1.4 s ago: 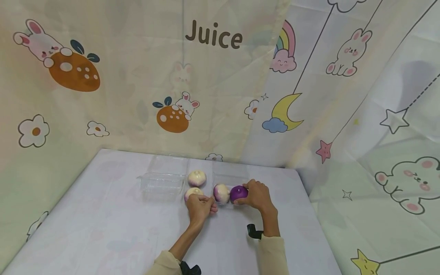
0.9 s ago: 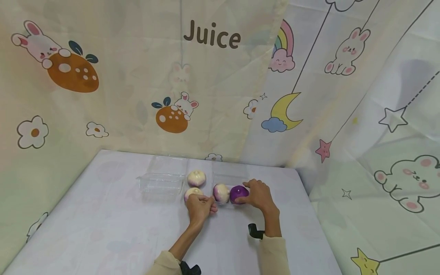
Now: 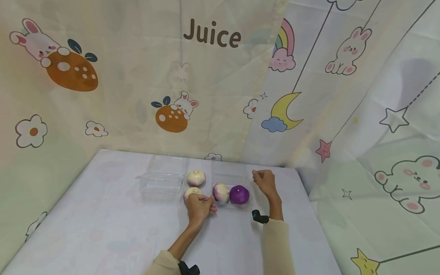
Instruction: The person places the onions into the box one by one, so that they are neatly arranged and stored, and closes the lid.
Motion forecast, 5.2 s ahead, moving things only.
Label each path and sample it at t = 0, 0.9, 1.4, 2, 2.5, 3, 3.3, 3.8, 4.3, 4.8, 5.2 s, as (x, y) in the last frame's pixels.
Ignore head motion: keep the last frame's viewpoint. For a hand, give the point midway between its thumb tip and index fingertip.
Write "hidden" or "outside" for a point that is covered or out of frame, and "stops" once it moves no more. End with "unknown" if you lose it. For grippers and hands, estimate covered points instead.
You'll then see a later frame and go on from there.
right hand: (255, 173) (253, 169) (255, 167) (256, 163) (259, 166) (258, 172) (254, 181) (252, 188) (252, 190) (252, 190) (260, 191)

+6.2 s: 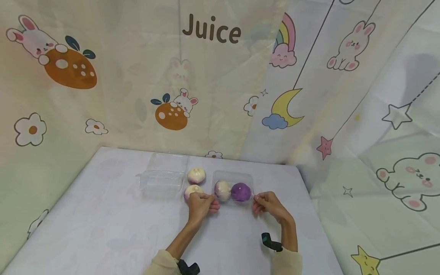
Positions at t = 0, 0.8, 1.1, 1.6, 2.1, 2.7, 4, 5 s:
purple onion: (241, 192) (241, 192) (241, 192) (241, 191) (244, 186) (243, 179) stops
clear plastic clamshell box: (233, 188) (233, 188) (233, 188) (234, 187) (238, 181) (236, 176) stops
white and purple onion: (223, 190) (223, 190) (223, 190) (224, 189) (227, 182) (225, 177) stops
left hand: (216, 198) (216, 199) (217, 199) (217, 199) (217, 197) (215, 198) (133, 158) (136, 181)
right hand: (256, 203) (255, 203) (255, 202) (256, 202) (258, 197) (257, 189) (262, 188) (261, 181)

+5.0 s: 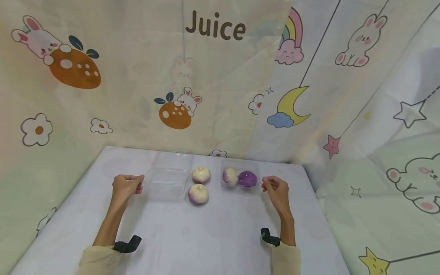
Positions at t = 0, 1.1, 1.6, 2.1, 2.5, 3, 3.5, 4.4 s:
left hand: (141, 181) (142, 194) stops
right hand: (266, 180) (241, 181) (228, 183) (218, 187) (211, 190) (207, 191) (204, 194) (202, 195)

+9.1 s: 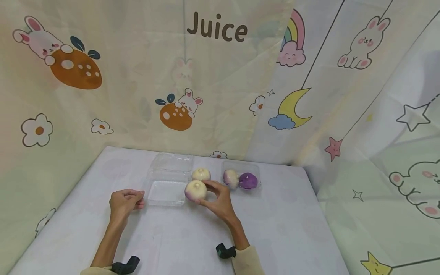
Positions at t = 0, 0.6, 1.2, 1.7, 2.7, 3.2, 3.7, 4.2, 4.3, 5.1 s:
white and purple onion: (196, 191) (194, 191) (188, 191) (185, 190) (179, 187) (173, 187) (170, 188) (167, 187) (166, 187) (162, 189)
right hand: (199, 192) (197, 193) (192, 191) (189, 190) (182, 187) (176, 187) (172, 188) (169, 187) (169, 187) (165, 189)

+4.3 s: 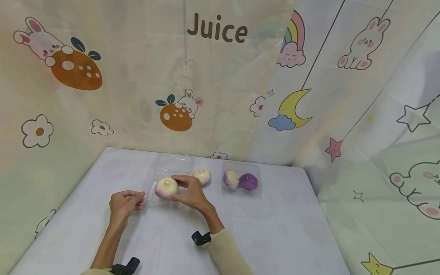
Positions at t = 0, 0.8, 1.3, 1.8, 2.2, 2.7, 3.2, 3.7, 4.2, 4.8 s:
white and purple onion: (166, 188) (162, 189) stops
right hand: (169, 188) (165, 189) stops

